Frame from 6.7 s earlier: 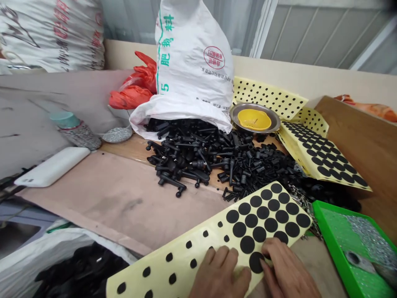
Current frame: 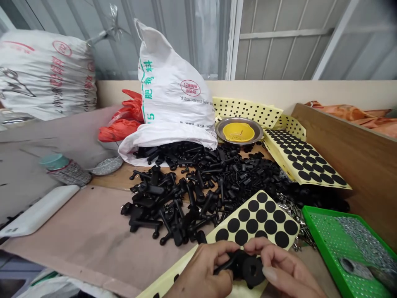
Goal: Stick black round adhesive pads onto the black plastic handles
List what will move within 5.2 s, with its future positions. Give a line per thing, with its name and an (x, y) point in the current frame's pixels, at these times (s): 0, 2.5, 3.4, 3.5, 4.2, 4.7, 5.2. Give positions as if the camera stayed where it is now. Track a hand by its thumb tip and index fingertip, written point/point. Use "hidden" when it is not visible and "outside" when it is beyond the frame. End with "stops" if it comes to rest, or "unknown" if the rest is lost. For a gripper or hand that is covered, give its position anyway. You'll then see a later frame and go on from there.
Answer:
black plastic handle: (201, 238) (201, 238) (209, 274) (213, 276) (211, 275) (225, 279) (224, 284)
black round adhesive pad: hidden (238, 267) (238, 266) (238, 267) (238, 274) (238, 281) (234, 284)
left hand: (229, 279)/(240, 255) outside/(186, 273) (211, 288)/outside (214, 288)/outside (213, 286)/(211, 264) (225, 295)/(231, 272) (224, 296)/(235, 283)
right hand: (268, 269)/(268, 278) (247, 264)/(241, 267) (246, 263)/(242, 262) (246, 263)/(244, 269) unknown

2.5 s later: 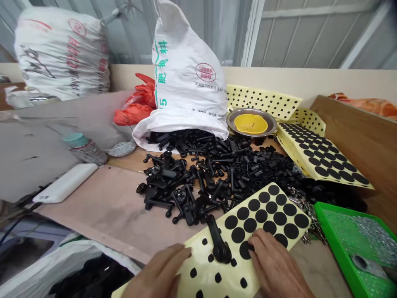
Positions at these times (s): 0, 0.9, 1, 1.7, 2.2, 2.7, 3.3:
black plastic handle: (218, 243) (219, 252) (223, 254) (221, 254) (234, 258) (234, 262) (234, 265)
black round adhesive pad: (246, 250) (246, 249) (246, 250) (247, 255) (249, 260) (245, 263) (242, 264)
left hand: (176, 271)/(198, 249) (222, 264)/(217, 276) (224, 264)/(219, 274) (223, 263)/(219, 244) (235, 271)/(240, 253) (234, 272)/(244, 262) (233, 255)/(241, 265)

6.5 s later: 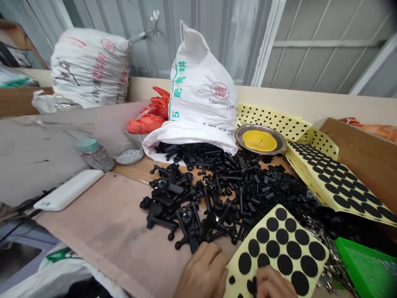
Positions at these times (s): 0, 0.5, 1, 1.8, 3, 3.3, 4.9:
yellow sheet of black round pads: (267, 261) (258, 282) stops
black plastic handle: hidden hidden (244, 282) outside outside outside outside
black round adhesive pad: hidden hidden (286, 281) outside outside outside outside
left hand: (221, 266)/(232, 264) (227, 209)/(231, 205) (233, 295)/(240, 285) outside outside outside outside

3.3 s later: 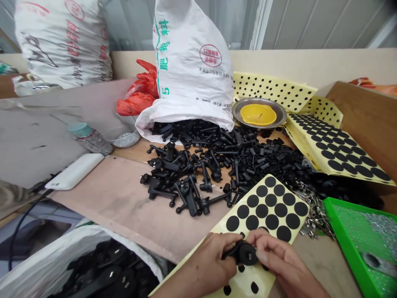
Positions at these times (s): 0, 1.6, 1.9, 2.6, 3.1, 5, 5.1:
yellow sheet of black round pads: (248, 236) (248, 236) (248, 236) (249, 231) (249, 227) (256, 224) (256, 224)
black plastic handle: (237, 251) (234, 251) (223, 264) hidden hidden hidden hidden
black plastic handle: (215, 200) (215, 200) (215, 200) (215, 200) (215, 200) (224, 214) (223, 216)
black round adhesive pad: (248, 254) (242, 248) (232, 259) hidden hidden hidden hidden
black round adhesive pad: (233, 223) (233, 223) (233, 223) (233, 223) (228, 224) (235, 243) (246, 234)
left hand: (230, 267)/(247, 259) (235, 255)/(241, 260) (224, 273)/(231, 250) (168, 239)/(175, 226) (191, 222)/(199, 208) (218, 204)/(216, 213) (212, 212)/(210, 223)
right hand: (257, 251)/(260, 262) (250, 251)/(253, 262) (237, 254)/(236, 263) (240, 220)/(236, 225) (239, 223)/(236, 228) (249, 245)/(252, 251) (254, 239)/(258, 245)

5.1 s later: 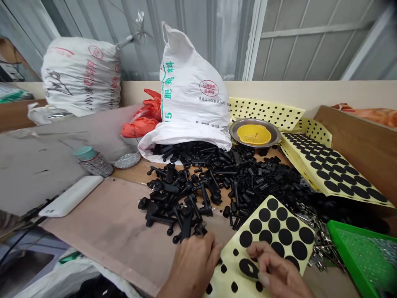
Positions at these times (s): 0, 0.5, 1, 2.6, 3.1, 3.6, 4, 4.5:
yellow sheet of black round pads: (262, 252) (262, 252) (262, 252) (262, 252) (262, 252) (251, 260) (251, 264) (260, 260)
black plastic handle: (225, 245) (221, 257) (233, 268) (229, 274) hidden hidden hidden hidden
black plastic handle: (187, 223) (187, 223) (187, 223) (187, 223) (187, 223) (185, 225) (190, 233) (223, 269)
black round adhesive pad: (249, 268) (247, 275) (243, 274) (237, 272) hidden hidden hidden hidden
left hand: (213, 241)/(211, 254) (215, 272)/(227, 255) (232, 282)/(244, 263) (231, 276)/(236, 274) unknown
right hand: (259, 273)/(263, 281) (263, 278)/(262, 287) (258, 275)/(259, 286) (245, 270)/(249, 281) unknown

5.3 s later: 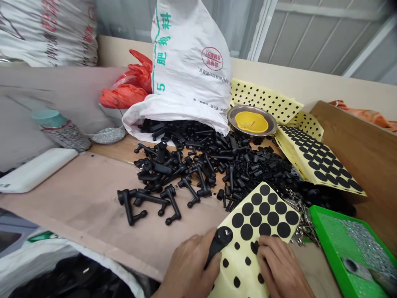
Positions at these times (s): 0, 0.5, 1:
black plastic handle: (217, 245) (225, 248) (226, 252)
black round adhesive pad: (255, 247) (258, 258) (244, 255)
left hand: (214, 253)/(222, 237) (222, 263)/(228, 241) (226, 266)/(232, 243)
right hand: (263, 259)/(255, 258) (268, 256)/(269, 269) (254, 254)/(257, 265)

